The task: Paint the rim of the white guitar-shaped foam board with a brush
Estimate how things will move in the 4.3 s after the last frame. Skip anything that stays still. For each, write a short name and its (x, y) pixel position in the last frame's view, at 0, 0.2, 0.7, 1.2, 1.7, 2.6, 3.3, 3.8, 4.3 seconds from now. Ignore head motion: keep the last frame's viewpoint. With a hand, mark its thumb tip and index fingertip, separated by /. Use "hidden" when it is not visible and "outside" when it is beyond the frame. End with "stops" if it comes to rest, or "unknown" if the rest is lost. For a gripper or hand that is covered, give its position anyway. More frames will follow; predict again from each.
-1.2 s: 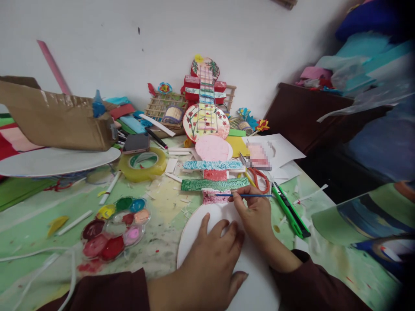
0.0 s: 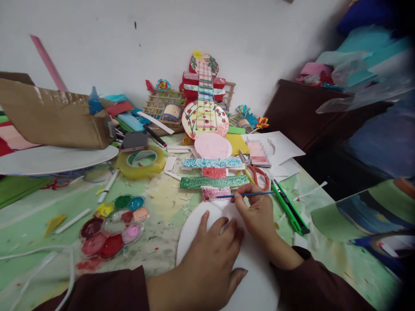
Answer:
thin blue paintbrush: (241, 195) (241, 196) (240, 196) (244, 195) (250, 194) (265, 190) (255, 189) (241, 193) (241, 193)
right hand: (235, 193)/(236, 197) (236, 192)/(236, 196) (235, 194)/(235, 198) (241, 193)/(243, 196) (247, 193)/(248, 194) (258, 191)/(259, 193) (250, 186)/(251, 189) (235, 190)/(234, 195) (236, 190)/(235, 195)

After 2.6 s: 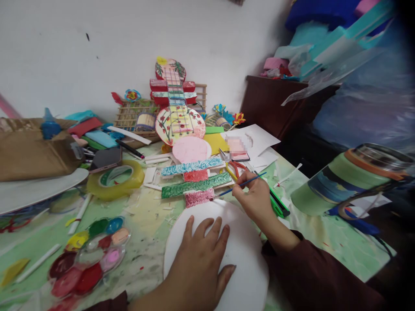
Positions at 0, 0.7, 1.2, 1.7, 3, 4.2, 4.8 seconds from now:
thin blue paintbrush: (242, 184) (232, 185) (220, 192) stops
right hand: (236, 186)/(237, 188) (227, 183)/(229, 186) (214, 189)/(215, 194) stops

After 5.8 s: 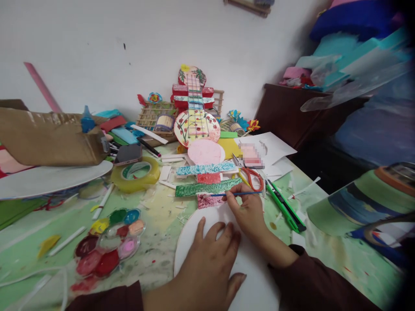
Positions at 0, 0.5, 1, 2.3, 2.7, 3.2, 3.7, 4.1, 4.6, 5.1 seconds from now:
thin blue paintbrush: (233, 194) (234, 195) (241, 193) (248, 190) (252, 190) (256, 189) (258, 187) (258, 188) (264, 188) (263, 187)
right hand: (228, 191)/(229, 197) (229, 191)/(230, 196) (236, 191)/(237, 195) (243, 190)/(244, 193) (245, 189)/(248, 192) (248, 188)/(249, 192) (251, 188)/(252, 191) (252, 187)/(253, 191) (255, 186)/(256, 189) (255, 185)/(255, 188)

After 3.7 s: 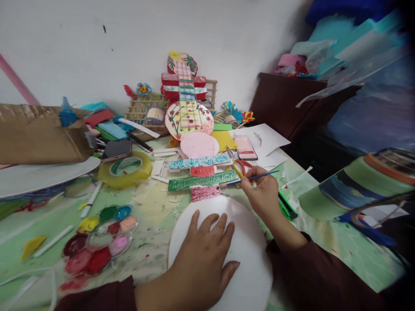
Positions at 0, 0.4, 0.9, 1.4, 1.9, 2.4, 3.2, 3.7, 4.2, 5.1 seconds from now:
thin blue paintbrush: (251, 178) (251, 178) (257, 178) (256, 178) (251, 179) (251, 180) (251, 180) (250, 182) (250, 183) (228, 193)
right hand: (244, 179)/(245, 182) (245, 178)/(246, 182) (248, 176)/(249, 180) (248, 176)/(248, 179) (245, 178)/(244, 181) (244, 178)/(245, 182) (243, 178)/(244, 182) (241, 181)/(242, 185) (239, 183)/(241, 186) (223, 192)/(222, 197)

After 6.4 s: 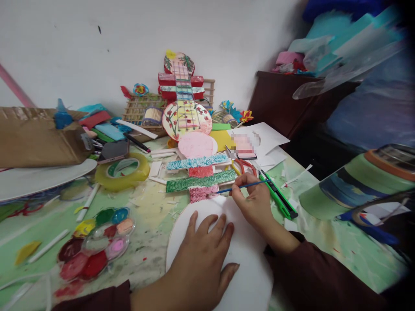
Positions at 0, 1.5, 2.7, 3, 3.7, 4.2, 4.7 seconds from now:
thin blue paintbrush: (241, 187) (256, 180) (260, 198) (257, 194) (254, 196) (254, 197) (263, 195)
white guitar-shaped foam board with painted neck: (206, 207) (209, 209) (212, 198) (213, 199) stops
left hand: (237, 264)/(233, 227) (190, 208)/(188, 198) (187, 196)/(184, 202) (192, 197)/(187, 200) (194, 214)/(191, 206) (196, 218)/(196, 206) (196, 216)/(195, 202)
right hand: (235, 186)/(237, 190) (240, 176)/(241, 180) (247, 195)/(249, 197) (248, 192)/(245, 193) (242, 193)/(239, 196) (242, 193)/(240, 199) (249, 189)/(248, 198)

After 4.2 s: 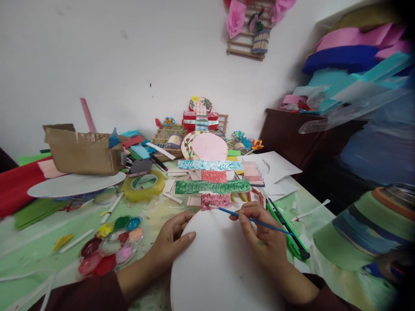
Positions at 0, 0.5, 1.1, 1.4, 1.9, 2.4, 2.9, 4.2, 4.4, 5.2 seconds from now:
thin blue paintbrush: (253, 220) (260, 220) (263, 218) (267, 215) (273, 220) (272, 229) (272, 228) (259, 231) (261, 230) (265, 228)
left hand: (197, 234)/(199, 224) (197, 233)/(199, 221) (197, 230)/(198, 220) (196, 231)/(197, 220) (191, 222)/(194, 212) (191, 225)/(192, 214) (191, 223)/(190, 212) (196, 230)/(198, 219) stops
right hand: (242, 215)/(239, 221) (248, 212)/(246, 220) (251, 211)/(250, 219) (254, 209)/(253, 217) (258, 213)/(256, 216) (255, 216)/(255, 221) (257, 215)/(257, 221) (247, 220)/(245, 227) (248, 219)/(248, 227) (252, 218)/(253, 227)

